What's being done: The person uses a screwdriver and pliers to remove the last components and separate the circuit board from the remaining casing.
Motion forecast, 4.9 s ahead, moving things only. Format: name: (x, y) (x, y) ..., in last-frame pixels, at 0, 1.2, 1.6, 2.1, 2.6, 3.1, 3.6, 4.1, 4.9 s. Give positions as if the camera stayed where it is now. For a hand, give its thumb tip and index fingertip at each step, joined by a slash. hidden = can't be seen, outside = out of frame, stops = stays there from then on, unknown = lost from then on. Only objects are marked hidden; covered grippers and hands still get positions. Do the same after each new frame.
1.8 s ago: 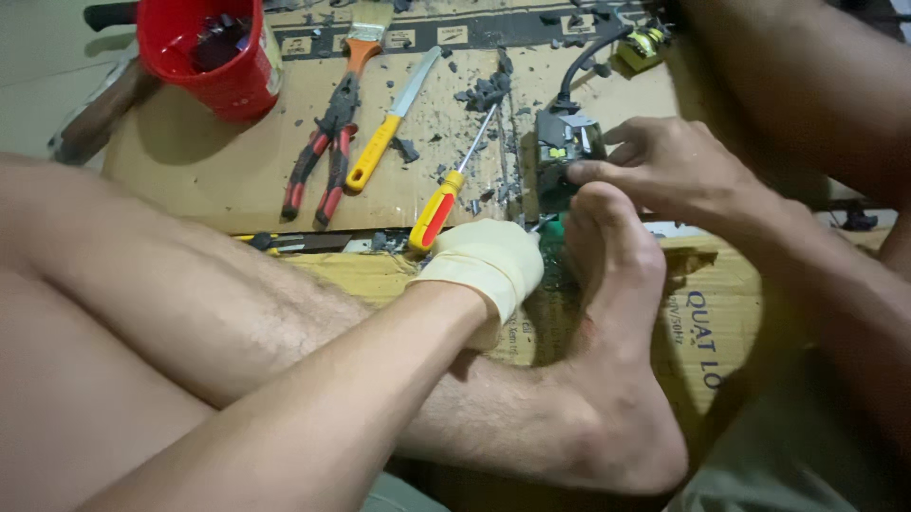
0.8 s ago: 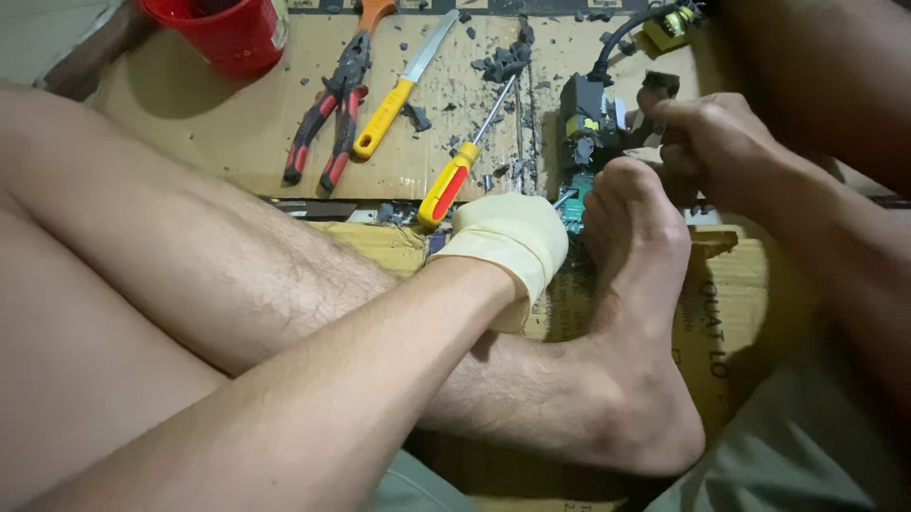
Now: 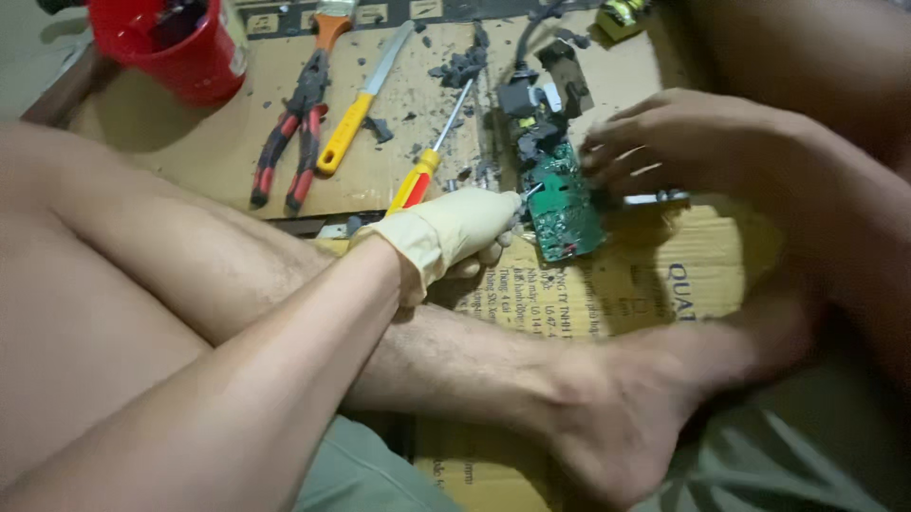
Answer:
green circuit board assembly with black cable: (549, 164) (552, 155) (556, 153) (534, 155) (568, 163) (572, 160) (508, 151) (504, 154) (525, 169)
flat screwdriver with gray wrapped handle: (521, 201) (531, 222) (531, 222) (528, 219) (530, 220) (511, 206) (459, 184) (455, 190) hidden
left hand: (519, 209)/(515, 237) (524, 222)/(517, 272) (524, 224)/(518, 274) (520, 221)/(517, 273) (521, 226)/(505, 293) (502, 214)/(494, 277) (471, 187)/(481, 240) (471, 189)/(479, 242) (426, 186)/(370, 189)
right hand: (588, 143)/(581, 164) (556, 139)/(574, 168) (557, 138)/(567, 164) (530, 151)/(542, 161) (580, 147)/(577, 154) (578, 110)/(587, 110) (504, 171)/(500, 158) (502, 177)/(495, 164) (551, 172)/(541, 152)

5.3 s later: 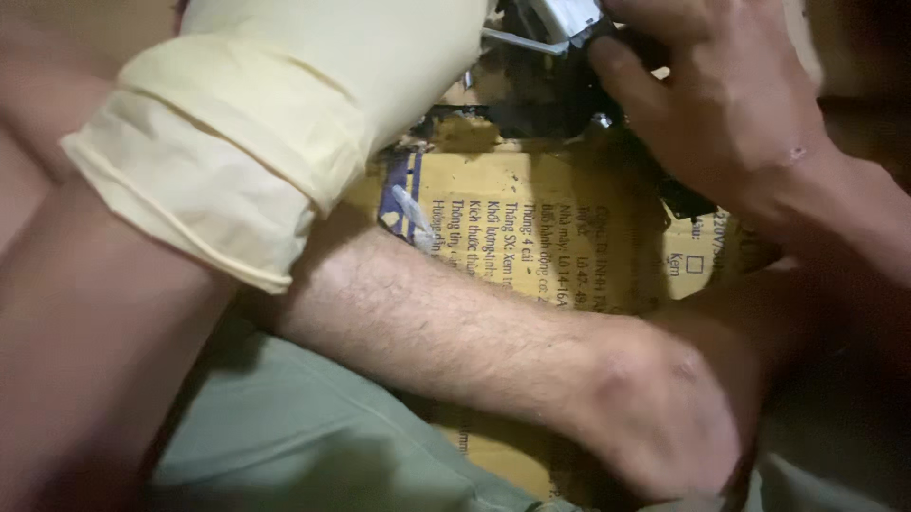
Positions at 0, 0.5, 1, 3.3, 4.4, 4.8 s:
green circuit board assembly with black cable: (576, 50) (564, 18) (564, 13) outside (611, 147) (604, 136)
flat screwdriver with gray wrapped handle: hidden outside outside outside (457, 194) (469, 204)
left hand: (453, 25)/(399, 79) (489, 15)/(438, 81) outside/(419, 61) (304, 96)/(238, 175) (470, 213)/(412, 292) (482, 228)/(433, 282)
right hand: (608, 47)/(618, 60) (604, 46)/(571, 11) (603, 49)/outside (756, 52)/outside (679, 166)/(646, 109) (674, 160)/(645, 104)

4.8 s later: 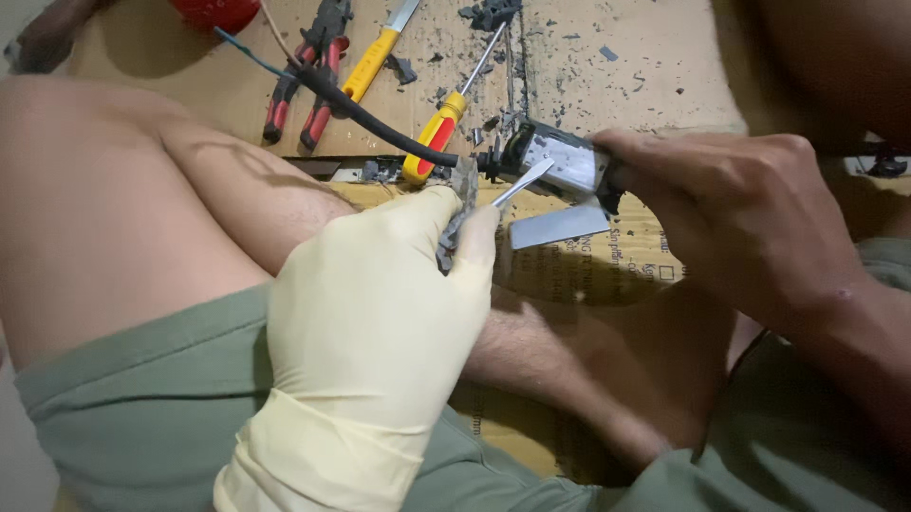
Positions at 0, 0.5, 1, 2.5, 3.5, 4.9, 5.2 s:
green circuit board assembly with black cable: (569, 168) (571, 159) (580, 129) (572, 134) (568, 118) (576, 135) (578, 133)
flat screwdriver with gray wrapped handle: (474, 208) (405, 175) (441, 159) hidden (510, 86) (513, 117) (504, 130)
left hand: (483, 224)/(449, 266) (418, 192)/(400, 241) (433, 174)/(414, 220) (548, 90)/(551, 80) (498, 77)/(494, 102) (503, 129)/(494, 138) (501, 145)/(491, 140)
right hand: (619, 181)/(596, 146) (632, 166)/(607, 133) (609, 110)/(589, 104) (543, 162)/(557, 133) (532, 122)/(568, 125) (550, 157)/(596, 119) (543, 163)/(596, 120)

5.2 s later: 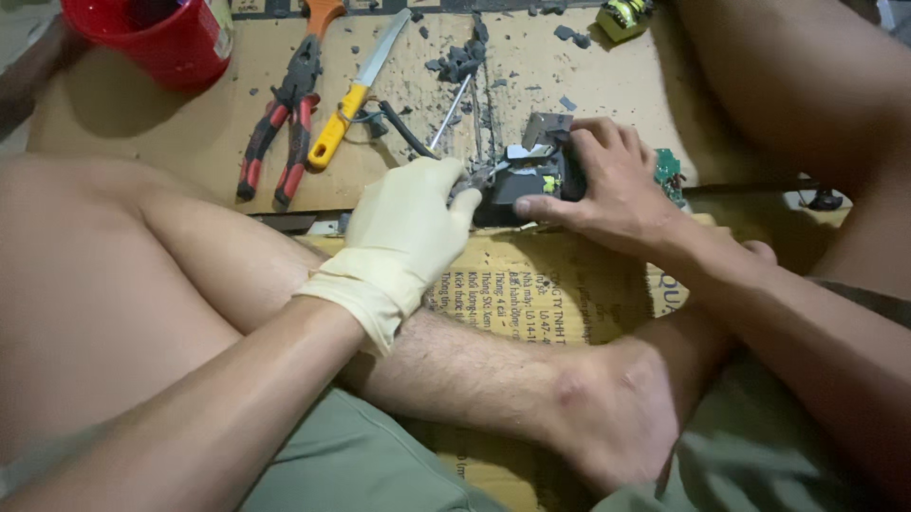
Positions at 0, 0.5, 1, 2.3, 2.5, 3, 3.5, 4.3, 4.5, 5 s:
green circuit board assembly with black cable: (548, 178) (541, 175) (542, 164) (546, 144) (544, 145) (549, 151) (550, 146) (548, 137) (559, 128) (558, 139)
flat screwdriver with gray wrapped handle: (477, 181) (469, 176) (483, 160) hidden hidden hidden hidden (519, 149) hidden hidden
left hand: (475, 196)/(465, 189) (466, 196)/(461, 186) (483, 177)/(472, 177) (497, 113)/(492, 110) (499, 74)/(475, 67) (491, 154)/(477, 172) (501, 165)/(503, 176) (526, 164)/(504, 160) (523, 134)/(514, 142) (515, 143)/(507, 161)
right hand: (515, 209)/(564, 163) (513, 204)/(567, 166) (516, 195)/(571, 151) (526, 166)/(583, 148) (522, 169)/(579, 146) (519, 184)/(575, 143) (524, 176)/(569, 140) (541, 169)/(575, 129) (545, 160)/(574, 127) (564, 185)/(588, 131)

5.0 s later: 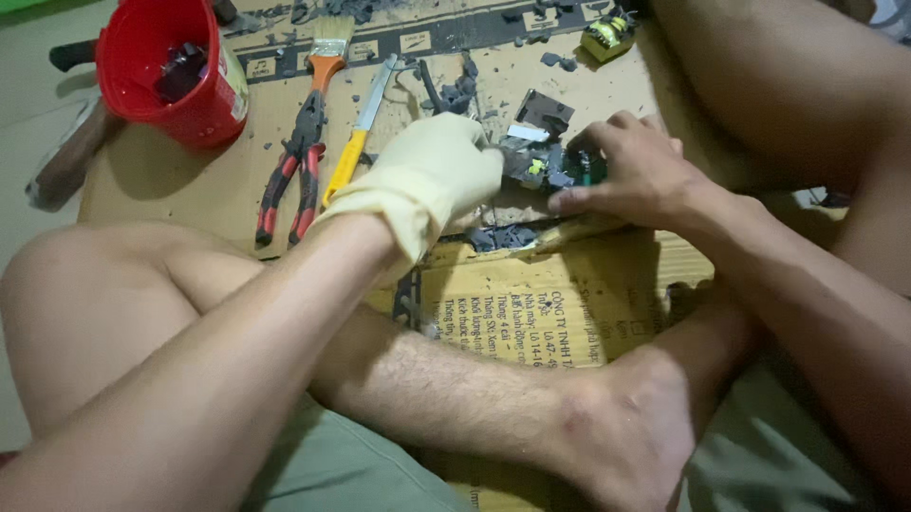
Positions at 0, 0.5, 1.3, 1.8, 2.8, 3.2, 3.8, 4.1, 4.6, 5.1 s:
green circuit board assembly with black cable: (548, 165) (523, 173) (513, 181) (515, 181) (516, 178) (505, 181) (517, 187) (541, 192) (507, 173) (512, 180)
left hand: (499, 177)/(496, 193) (473, 187)/(462, 208) (466, 188)/(466, 201) (448, 177)/(453, 197) (498, 203)/(480, 201) (474, 196)/(461, 213) (492, 167)/(482, 160) (520, 187)/(507, 192) (491, 202)/(468, 221) (476, 201)/(452, 188)
right hand: (557, 208)/(577, 154) (536, 209)/(556, 181) (538, 206)/(547, 177) (534, 207)/(549, 182) (528, 212)/(541, 177) stops

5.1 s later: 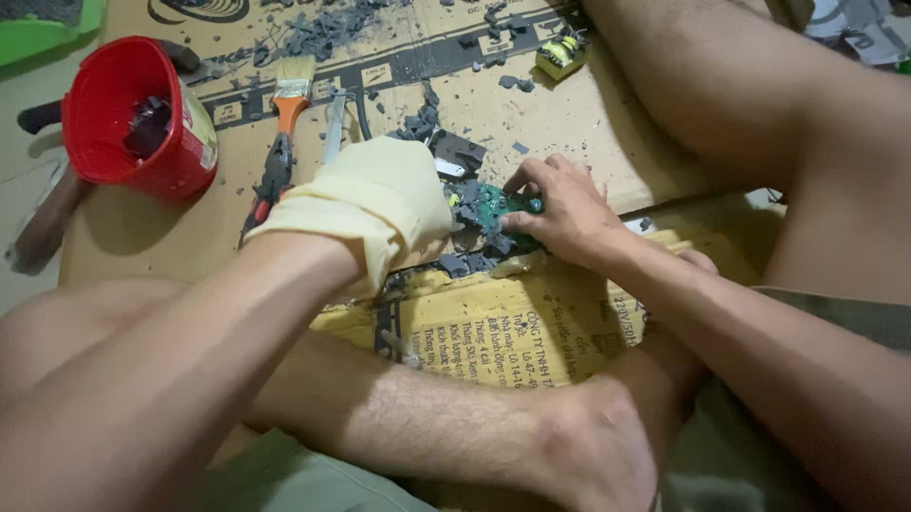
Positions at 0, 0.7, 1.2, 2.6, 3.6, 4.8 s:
green circuit board assembly with black cable: (481, 202) (498, 210) (464, 198) (447, 188) (476, 199) (477, 197)
flat screwdriver with gray wrapped handle: (457, 216) (446, 221) (438, 224) (447, 218) hidden (452, 213)
left hand: (442, 233)/(419, 221) (464, 212)/(459, 221) (435, 244)/(420, 270) (426, 243)/(433, 247) (425, 218)/(421, 230) (443, 219)/(439, 229)
right hand: (503, 228)/(511, 197) (503, 230)/(512, 199) (500, 226)/(510, 196) (467, 206)/(482, 209) (473, 238)/(500, 195) (477, 236)/(501, 198)

